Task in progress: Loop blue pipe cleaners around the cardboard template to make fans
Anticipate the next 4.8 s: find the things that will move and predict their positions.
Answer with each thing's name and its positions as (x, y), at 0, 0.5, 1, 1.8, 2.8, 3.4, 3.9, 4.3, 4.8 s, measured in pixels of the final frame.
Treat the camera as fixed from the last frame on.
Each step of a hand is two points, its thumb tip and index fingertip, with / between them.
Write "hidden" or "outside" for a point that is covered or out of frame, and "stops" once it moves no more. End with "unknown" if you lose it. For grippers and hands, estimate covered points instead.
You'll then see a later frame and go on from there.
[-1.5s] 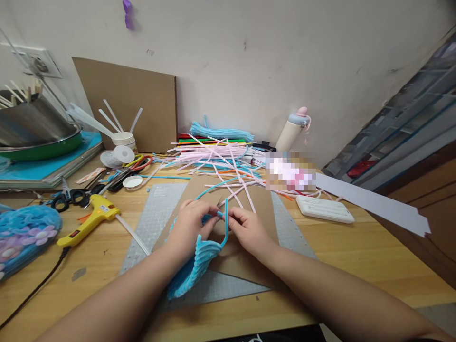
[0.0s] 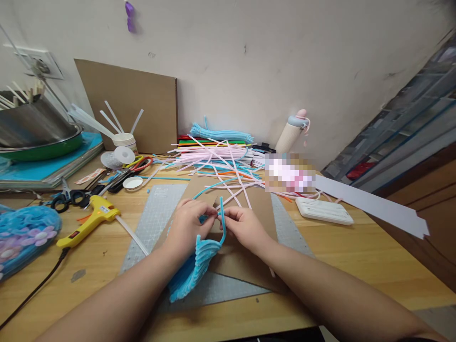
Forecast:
blue pipe cleaner fan: (192, 265) (193, 265) (192, 265) (192, 265) (187, 271) (185, 274) stops
small cardboard template: (219, 237) (220, 238) (220, 238) (218, 239) (216, 244) (214, 245) stops
left hand: (214, 216)/(215, 218) (214, 221)/(225, 220) (214, 218)/(220, 218) (216, 219)/(218, 223) (214, 224)/(216, 228) (215, 224)/(216, 227) (216, 226)/(218, 229) stops
right hand: (219, 217)/(216, 221) (222, 220)/(223, 229) (226, 220)/(226, 226) (221, 221)/(223, 224) (221, 227)/(227, 228) (225, 230)/(227, 232) (227, 229)/(230, 232) (224, 232)/(232, 235) (225, 229)/(228, 239)

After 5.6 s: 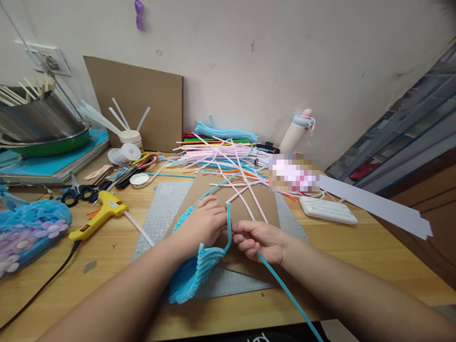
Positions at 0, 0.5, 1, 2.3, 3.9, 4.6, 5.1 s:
blue pipe cleaner fan: (191, 267) (190, 269) (191, 270) (188, 256) (178, 288) stops
small cardboard template: (220, 241) (220, 243) (220, 242) (217, 226) (237, 261) stops
left hand: (226, 223)/(230, 229) (223, 226)/(227, 233) (227, 225)/(228, 226) (202, 211)/(195, 212) (222, 241)/(216, 230) (222, 242)/(219, 227) (222, 245)/(222, 237)
right hand: (233, 231)/(236, 232) (235, 237)/(239, 242) (235, 230)/(238, 235) (229, 233)/(218, 227) (224, 235)/(223, 237) (221, 226)/(229, 227) (227, 236)/(219, 234)

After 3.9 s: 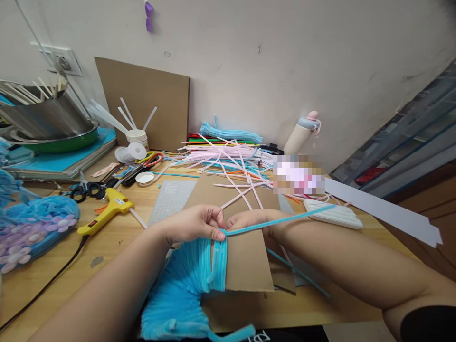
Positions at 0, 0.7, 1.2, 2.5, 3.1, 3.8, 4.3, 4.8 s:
small cardboard template: (241, 260) (240, 259) (238, 260) (240, 250) (240, 256) (237, 261) (241, 264) (240, 260)
left hand: (226, 240)/(221, 229) (227, 241)/(224, 226) (226, 244)/(226, 236) (228, 229)/(220, 226) (230, 240)/(222, 236) (230, 244)/(222, 239) (232, 247)/(226, 241) (230, 241)/(224, 236)
right hand: (228, 235)/(227, 237) (226, 226)/(233, 227) (231, 236)/(223, 234) (227, 225)/(226, 220) (236, 229)/(230, 232) (231, 231)/(238, 236) (233, 229)/(231, 235) (233, 227)/(229, 231)

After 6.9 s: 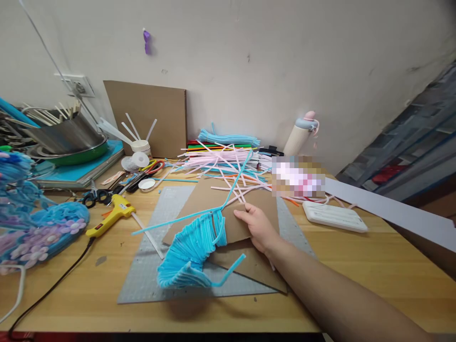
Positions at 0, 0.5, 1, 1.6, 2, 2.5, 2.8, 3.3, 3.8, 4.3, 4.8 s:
blue pipe cleaner fan: (191, 247) (192, 250) (191, 254) (188, 261) (185, 266) (182, 268) (182, 265) (185, 264) (207, 242) (213, 222) (223, 218)
right hand: (235, 211)/(231, 210) (237, 212)/(233, 209) (235, 213)/(233, 212) (231, 212)/(230, 217) (231, 213)/(231, 219) (243, 203)/(241, 206) (243, 203)/(244, 189) (217, 232)/(213, 229) (234, 206)/(238, 195) (226, 207)/(228, 199) (232, 206)/(232, 198)

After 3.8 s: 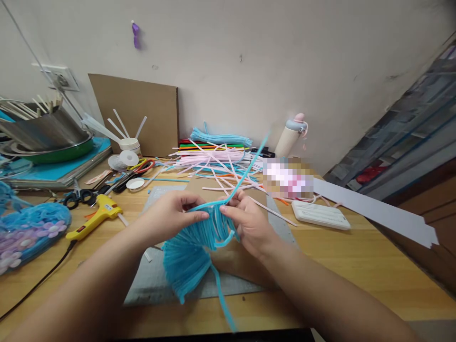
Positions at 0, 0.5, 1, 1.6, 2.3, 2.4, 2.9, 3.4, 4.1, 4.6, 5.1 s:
blue pipe cleaner fan: (194, 243) (201, 223) (211, 219) (207, 220) (206, 221) (205, 223) (197, 225) (197, 226) (194, 222) (198, 230) (199, 233)
left hand: (210, 216)/(210, 215) (205, 207)/(201, 210) (219, 212)/(223, 204) (214, 202)/(218, 199) (215, 199)/(219, 196) (213, 199)/(217, 197) (209, 197)/(211, 198) (212, 202)/(213, 207) (204, 206)/(204, 203) (209, 206)/(210, 204) (209, 209)/(210, 209)
right hand: (222, 207)/(227, 196) (215, 207)/(217, 199) (221, 206)/(222, 198) (222, 199)/(221, 204) (217, 198)/(217, 203) (217, 199)/(217, 204) (210, 201)/(210, 198) (212, 205)/(213, 202) (218, 201)/(218, 198) (214, 207)/(216, 205) (214, 209)/(215, 208)

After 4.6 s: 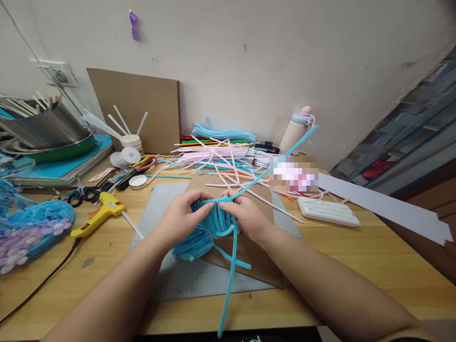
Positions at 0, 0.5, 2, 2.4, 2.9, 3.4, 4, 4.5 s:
right hand: (219, 204)/(221, 202) (219, 206)/(220, 205) (223, 203)/(221, 200) (224, 196)/(228, 209) (226, 195)/(230, 209) (225, 198)/(232, 206) (224, 199)/(229, 206) (223, 200)/(227, 206)

